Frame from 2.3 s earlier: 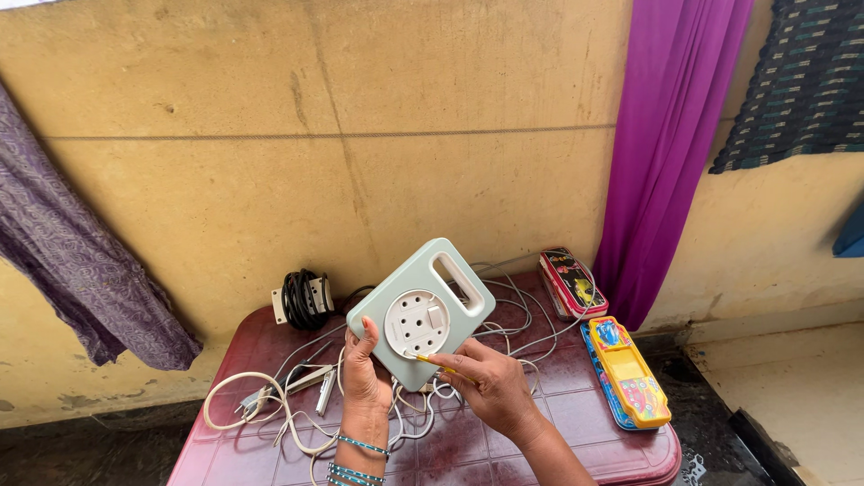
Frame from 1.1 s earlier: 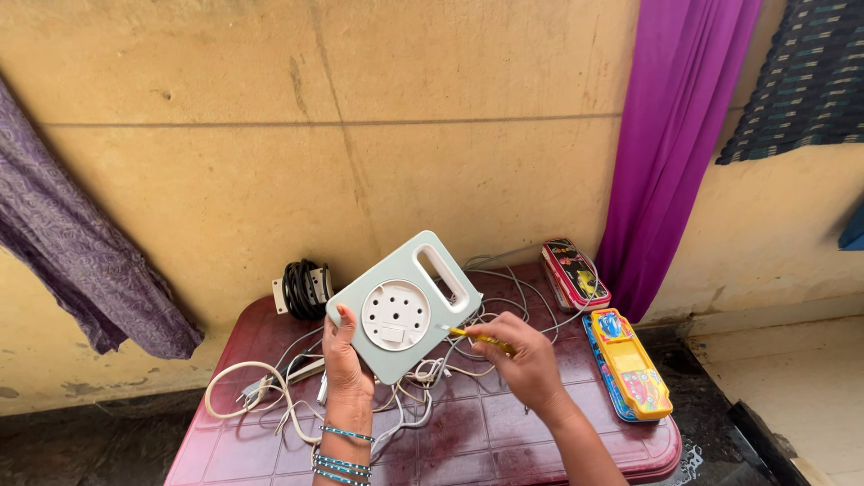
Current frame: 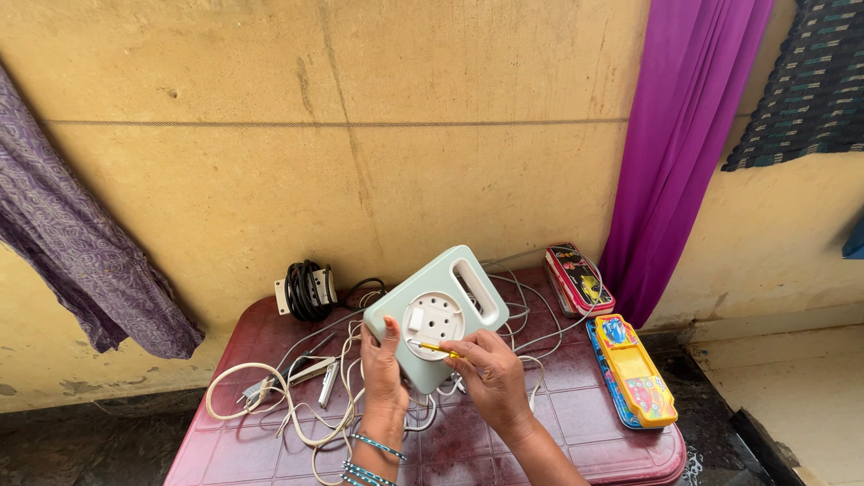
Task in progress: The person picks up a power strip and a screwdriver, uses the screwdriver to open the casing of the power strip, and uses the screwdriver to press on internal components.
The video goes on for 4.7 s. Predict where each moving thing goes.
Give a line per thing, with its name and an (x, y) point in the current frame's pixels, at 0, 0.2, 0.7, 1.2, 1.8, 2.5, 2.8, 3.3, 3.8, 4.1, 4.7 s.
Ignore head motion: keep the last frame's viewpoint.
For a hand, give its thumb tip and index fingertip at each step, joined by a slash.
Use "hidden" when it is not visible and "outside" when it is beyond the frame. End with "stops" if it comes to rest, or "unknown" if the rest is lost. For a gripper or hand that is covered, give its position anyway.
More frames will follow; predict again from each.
pale green extension reel power strip: (436, 317) (447, 314) (360, 288) (402, 302) (422, 308) (448, 315) (430, 324) (407, 324) (407, 332) (410, 327) (418, 322)
yellow screwdriver: (444, 351) (460, 342) (519, 293) (441, 352) (426, 355) (447, 323) (460, 323) (453, 348) (446, 361) (437, 363) (468, 342)
left hand: (389, 319)/(387, 308) (408, 322)/(399, 309) (300, 316)/(323, 291) (346, 318)/(349, 302) (373, 318)/(372, 305) (424, 323)/(404, 308) (382, 316)/(381, 307) (354, 310)/(360, 298) (354, 313)/(363, 301) stops
right hand: (445, 365)/(440, 344) (452, 350)/(454, 331) (526, 311)/(523, 292) (440, 359)/(435, 337) (433, 366)/(424, 343) (457, 355)/(448, 320) (474, 337)/(462, 312) (474, 355)/(459, 338) (463, 368)/(448, 356) (451, 376)/(435, 359) (467, 347)/(462, 330)

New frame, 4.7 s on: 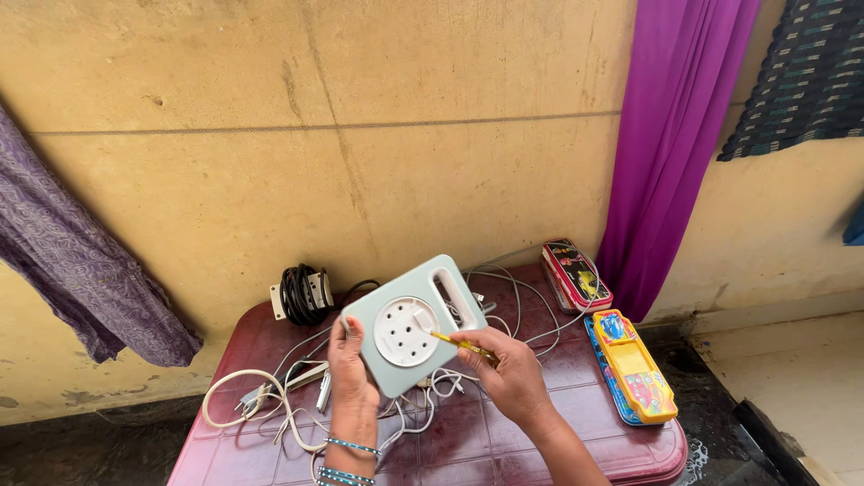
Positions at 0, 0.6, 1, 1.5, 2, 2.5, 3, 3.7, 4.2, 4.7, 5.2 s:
pale green extension reel power strip: (412, 325) (410, 329) (436, 326) (382, 313) (404, 324) (432, 331) (432, 330) (405, 324) (415, 327) (439, 325) (406, 321)
yellow screwdriver: (462, 344) (434, 369) (438, 350) (481, 319) (447, 351) (428, 336) (469, 328) (427, 364) (424, 361) (449, 349) (468, 338)
left hand: (353, 317)/(361, 308) (353, 315)/(361, 307) (387, 321)/(385, 315) (317, 314)/(331, 307) (345, 321)/(354, 317) (394, 318)/(388, 311) (397, 317)/(389, 309) (342, 315)/(355, 306) (354, 319)/(365, 313) (398, 319)/(390, 312) (348, 312)/(356, 308)
right hand: (461, 350)/(456, 333) (440, 380)/(432, 364) (436, 356)/(431, 342) (486, 329)/(483, 313) (444, 361)/(443, 341) (441, 360)/(428, 335) (474, 337)/(466, 314) (443, 375)/(428, 358) (436, 374)/(421, 356) (443, 357)/(440, 335) (464, 346)/(465, 325)

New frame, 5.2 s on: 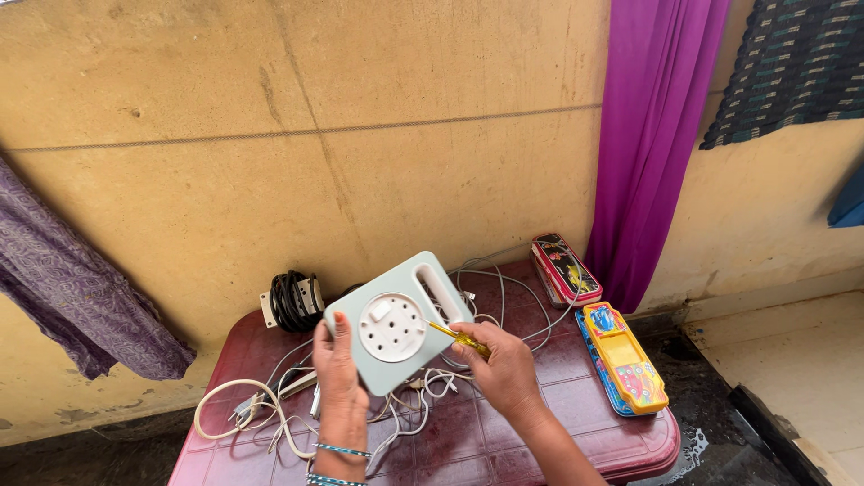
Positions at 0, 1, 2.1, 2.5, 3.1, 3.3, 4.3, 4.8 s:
pale green extension reel power strip: (397, 323) (404, 352) (359, 308) (389, 317) (421, 319) (441, 322) (404, 328) (417, 323)
yellow screwdriver: (459, 337) (444, 373) (465, 313) (423, 358) (415, 339) (457, 326) (431, 361) (430, 352)
left hand: (339, 316)/(347, 312) (354, 326)/(363, 313) (302, 322)/(306, 316) (330, 321)/(336, 315) (380, 323)/(367, 314) (405, 326)/(388, 313) (346, 316)/(358, 309) (361, 319)/(367, 313)
right hand: (455, 346)/(455, 324) (456, 383)/(440, 368) (478, 324)/(473, 303) (423, 368)/(412, 345) (425, 362)/(414, 338) (459, 331)/(454, 309) (439, 372)/(428, 355) (427, 360)/(421, 347)

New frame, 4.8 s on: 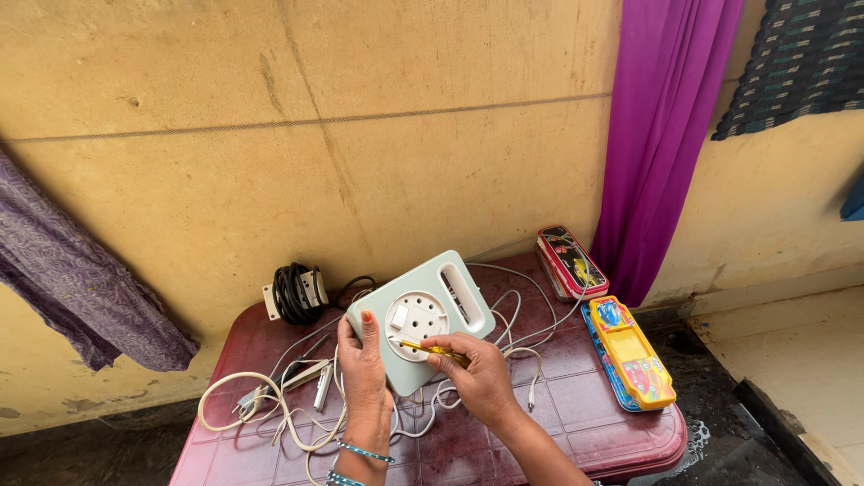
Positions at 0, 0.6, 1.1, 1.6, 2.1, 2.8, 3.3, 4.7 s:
pale green extension reel power strip: (420, 320) (324, 299) (298, 307) (278, 328) (247, 331) (200, 328) (199, 328) (306, 328)
yellow screwdriver: (433, 350) (536, 298) (539, 300) (504, 298) (478, 192) (540, 284) (523, 249) (296, 391)
left hand: (363, 315)/(369, 310) (264, 341)/(295, 316) (226, 350)/(263, 313) (202, 358)/(243, 332) (174, 370)/(215, 339) (129, 385)/(170, 345) (126, 385)/(171, 342) (235, 364)/(268, 337)
right hand: (430, 358)/(425, 345) (519, 300)/(519, 305) (521, 305)/(521, 302) (487, 313)/(492, 300) (481, 204)/(485, 201) (545, 306)/(542, 301) (550, 242)/(541, 245) (300, 400)/(285, 378)

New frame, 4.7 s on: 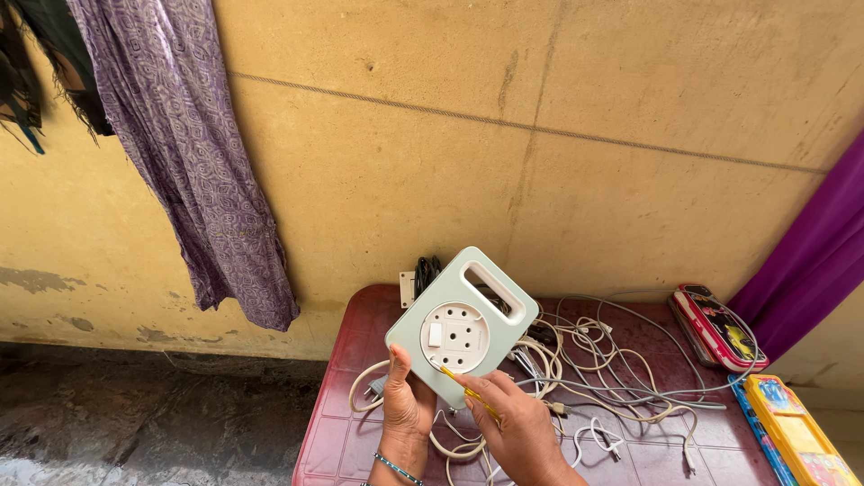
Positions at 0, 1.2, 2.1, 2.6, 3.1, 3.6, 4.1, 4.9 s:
pale green extension reel power strip: (460, 325) (466, 339) (464, 336) (474, 347) (484, 344) (455, 313) (511, 311) (474, 317)
yellow screwdriver: (468, 392) (556, 332) (562, 344) (512, 373) (490, 377) (556, 350) (581, 318) (584, 356)
left hand: (394, 346)/(412, 324) (395, 335)/(418, 318) (414, 331)/(419, 318) (430, 335)/(433, 322) (432, 336)/(444, 324) (411, 340)/(431, 320) (429, 346)/(470, 325) (470, 365)/(461, 333)
right hand: (472, 402)/(459, 375) (554, 337)/(543, 339) (555, 355)/(555, 323) (536, 389)/(522, 371) (502, 390)/(499, 375) (535, 351)/(539, 347) (554, 330)/(565, 305) (589, 375)/(584, 348)

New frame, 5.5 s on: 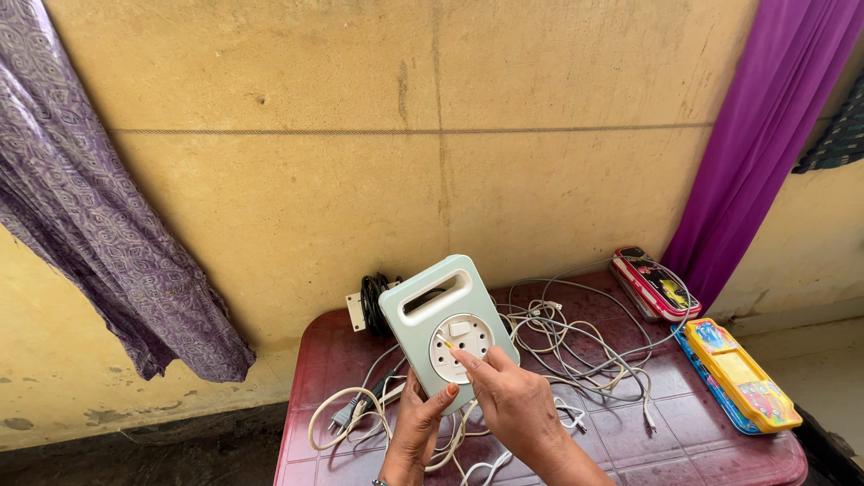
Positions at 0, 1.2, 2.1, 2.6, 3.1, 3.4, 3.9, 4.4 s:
pale green extension reel power strip: (448, 332) (441, 331) (434, 324) (423, 322) (441, 324) (451, 330) (420, 323) (427, 328)
yellow screwdriver: (454, 350) (486, 366) (503, 315) (480, 373) (439, 359) (461, 334) (512, 345) (478, 370)
left hand: (455, 386)/(438, 352) (418, 367)/(414, 340) (422, 365)/(417, 343) (412, 362)/(409, 340) (430, 369)/(421, 344) (448, 374)/(431, 346) (398, 361)/(402, 339) (404, 363)/(402, 338)
right hand: (472, 378)/(457, 348) (526, 371)/(499, 359) (516, 332)/(506, 317) (478, 387)/(470, 354) (459, 392)/(442, 357) (481, 368)/(464, 334) (515, 359)/(508, 332) (508, 385)/(491, 367)

